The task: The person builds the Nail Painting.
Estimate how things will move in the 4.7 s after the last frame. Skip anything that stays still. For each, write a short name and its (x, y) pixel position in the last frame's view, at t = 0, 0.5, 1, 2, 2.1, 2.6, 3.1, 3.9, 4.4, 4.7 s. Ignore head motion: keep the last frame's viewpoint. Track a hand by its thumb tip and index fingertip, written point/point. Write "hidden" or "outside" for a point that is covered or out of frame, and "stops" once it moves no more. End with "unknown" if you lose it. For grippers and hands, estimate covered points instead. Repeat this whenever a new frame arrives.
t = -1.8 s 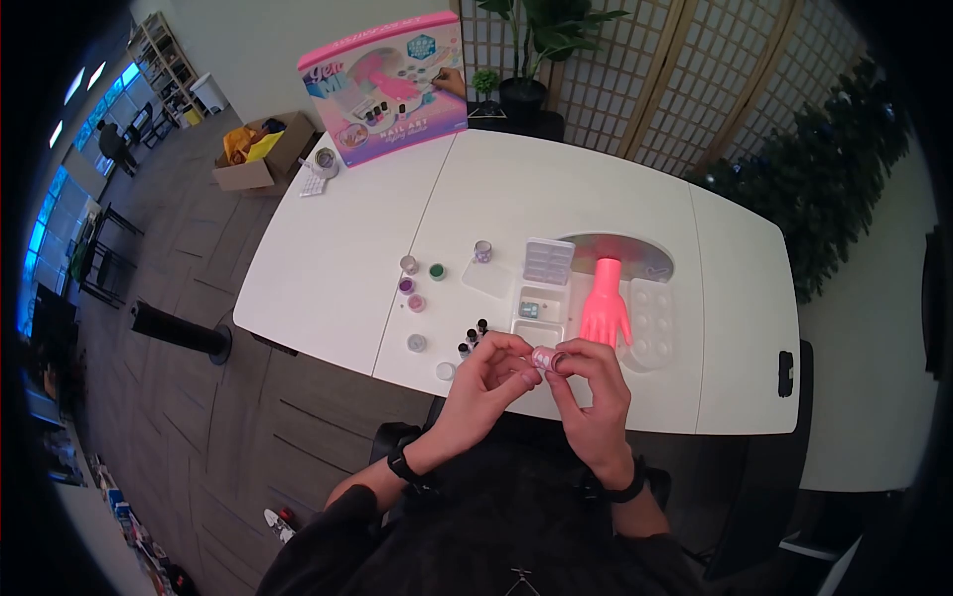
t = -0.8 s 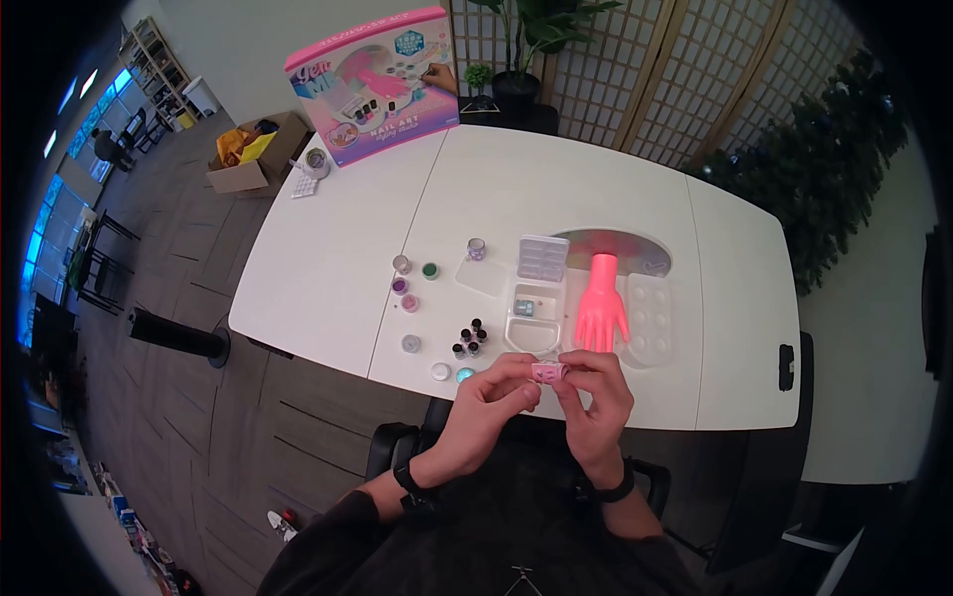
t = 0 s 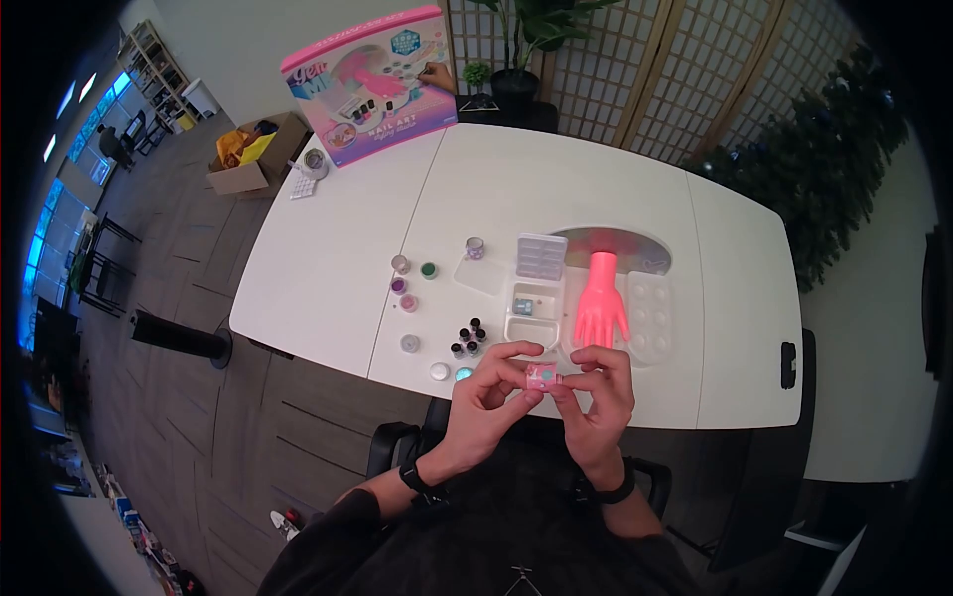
pink patterned sticker roll: (542, 377) (531, 362) (531, 366) (537, 362) (534, 363) (536, 361) (536, 348) (520, 294) stops
left hand: (535, 387)/(535, 385) (518, 371)/(525, 361) (519, 359)/(523, 361) (528, 377)/(530, 359) (526, 376)/(528, 361) (528, 370)/(525, 365) (531, 356)/(527, 348) (529, 342)/(524, 321) (533, 339)/(526, 323) (532, 334)/(524, 321)
right hand: (540, 380)/(555, 371) (533, 384)/(542, 361) (529, 377)/(540, 363) (539, 368)/(542, 353) (540, 367)/(541, 352) (541, 367)/(545, 354) (546, 351)/(547, 336) (538, 310)/(524, 287) (542, 307)/(527, 287) (542, 316)/(528, 288)

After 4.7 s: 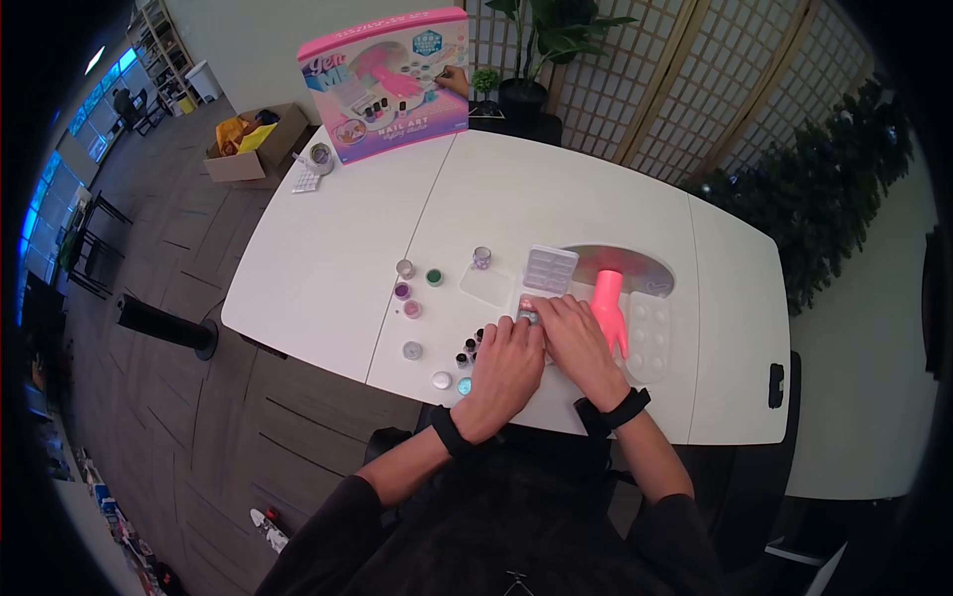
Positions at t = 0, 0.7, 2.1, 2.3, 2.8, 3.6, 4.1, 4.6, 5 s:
white patterned sticker roll: (404, 268) (404, 268) (527, 379) (524, 393) (534, 373) (538, 386) (535, 413) (528, 394) (525, 376)
left hand: (536, 348)/(530, 335) (497, 337)/(507, 316) (501, 381)/(518, 368) (507, 393)/(521, 380) (498, 358)/(511, 350) (525, 386)/(525, 386) (530, 410)/(525, 405) (514, 380)/(519, 368) (515, 389)/(522, 376)
right hand: (546, 330)/(535, 302) (556, 322)/(547, 302) (552, 380)/(530, 361) (547, 394)/(533, 377) (540, 388)/(548, 373) (562, 390)/(567, 363) (542, 400)/(530, 387) (534, 407)/(535, 396) (528, 392)/(537, 380)

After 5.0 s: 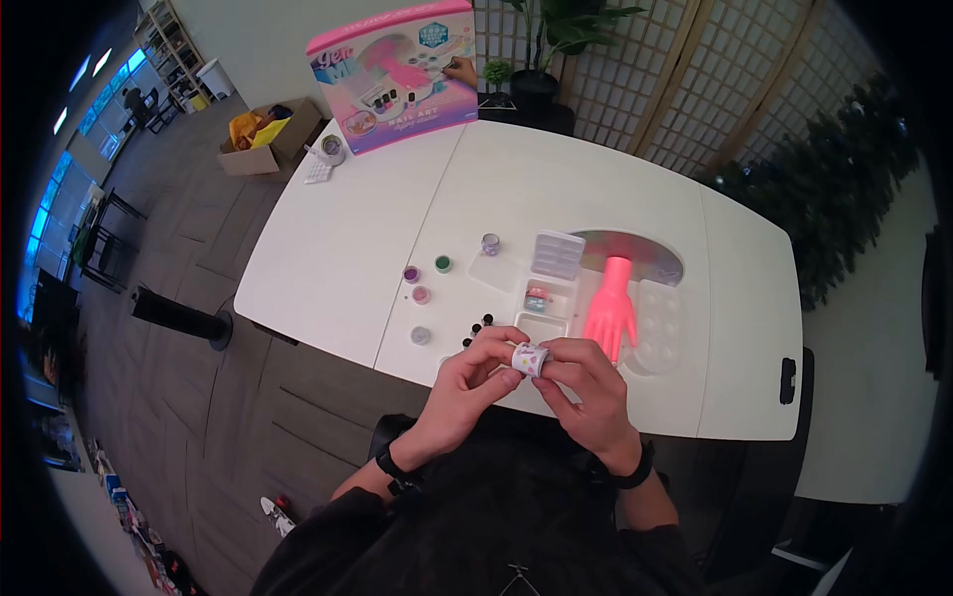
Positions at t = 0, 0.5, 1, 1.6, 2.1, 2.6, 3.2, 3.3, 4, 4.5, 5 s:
white patterned sticker roll: (529, 359) (535, 361) (545, 367) (564, 376) (557, 369) (565, 370) (564, 369) (564, 371) (549, 355) (561, 299) (561, 301)
left hand: (517, 371)/(525, 359) (523, 365)/(527, 364) (535, 376)/(534, 374) (554, 392)/(552, 380) (542, 365)/(545, 368) (556, 379)/(556, 375) (553, 382)/(545, 377) (554, 385)/(547, 377) (543, 356)/(542, 354) (545, 371)/(550, 350) (549, 401)/(557, 382)
right hand: (531, 375)/(538, 362) (530, 377)/(540, 365) (541, 384)/(555, 372) (564, 377)/(572, 373) (553, 396)/(562, 370) (563, 378)/(576, 370) (564, 373)/(574, 370) (566, 371)/(574, 369) (555, 363)/(561, 347) (567, 301)/(572, 290) (559, 308)/(556, 303)

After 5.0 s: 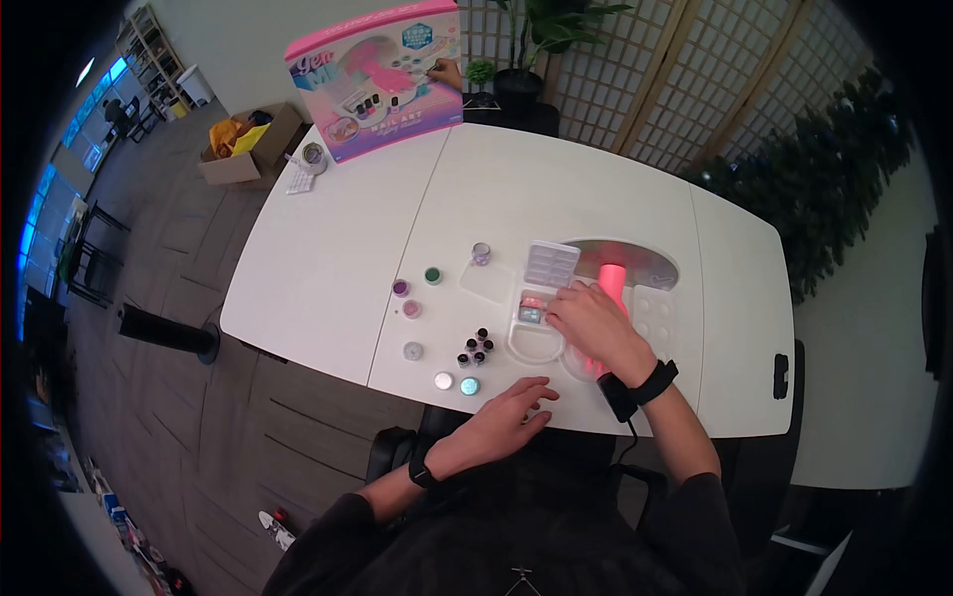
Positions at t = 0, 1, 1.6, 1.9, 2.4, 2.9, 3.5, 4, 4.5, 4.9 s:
purple patterned sticker roll: (481, 253) (489, 250) (540, 357) (541, 363) (546, 366) (540, 363) (546, 365) (548, 367) (545, 370) (562, 307)
left hand: (547, 413)/(554, 392) (477, 258)/(480, 250) (517, 374)/(528, 362) (532, 374)/(534, 367) (535, 380)/(533, 378) (531, 371)/(531, 363) (536, 371)/(540, 366) (534, 371)/(537, 374) (530, 369)/(536, 367) (545, 372)/(553, 352)
right hand: (553, 317)/(550, 312) (570, 321)/(571, 314) (541, 366)/(536, 358) (538, 374)/(548, 369) (546, 367)/(551, 369) (545, 381)/(551, 364) (544, 375)/(559, 368) (550, 375)/(565, 366) (548, 380)/(556, 360) (567, 308)/(573, 296)

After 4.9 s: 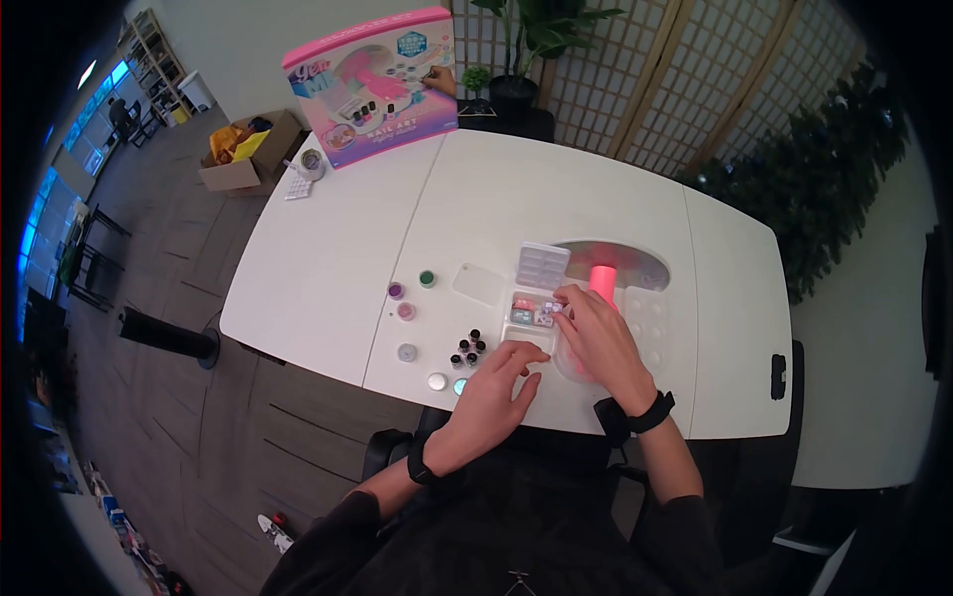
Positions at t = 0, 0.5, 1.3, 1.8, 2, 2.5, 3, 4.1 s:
clear plastic lid: (479, 283) (479, 283) (479, 283) (479, 283) (497, 285) (539, 310) (535, 308) (531, 308)
left hand: (536, 371)/(543, 352) (549, 389)/(558, 375) (456, 288)/(467, 260) (456, 288)/(469, 245) (485, 309)/(489, 263) (514, 320)/(526, 283) (513, 320)/(523, 285) (442, 356)/(434, 343)
right hand: (558, 308)/(563, 297) (551, 310)/(553, 302) (549, 314)/(550, 306) (570, 303)/(574, 293) (577, 310)/(580, 296) (562, 327)/(566, 294) (556, 328)/(559, 298) (520, 407)/(522, 388)

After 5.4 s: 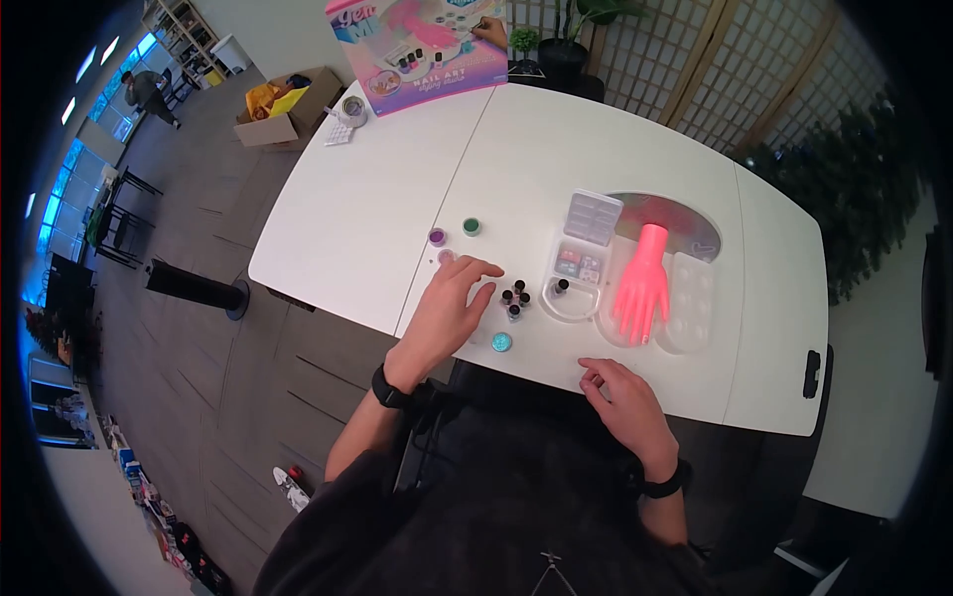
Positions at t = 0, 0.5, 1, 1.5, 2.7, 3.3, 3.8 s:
hot pink nail polish bottle: (508, 298) (506, 296) (484, 291) (488, 291) (583, 291) (558, 305) (576, 300)
light pink nail polish bottle: (520, 288) (520, 288) (511, 293) (517, 283) (558, 363) (555, 366) (572, 355)
left hand: (491, 285)/(495, 265) (505, 302)/(508, 286) (476, 283)/(479, 267) (476, 281)/(483, 265) (578, 295)/(589, 278) (552, 307)/(564, 287) (568, 297)/(582, 279)
right hand: (584, 381)/(583, 362) (567, 334)/(566, 319) (518, 279)/(517, 268) (525, 272)/(523, 269) (578, 350)/(579, 337) (556, 381)/(543, 365) (563, 365)/(569, 341)

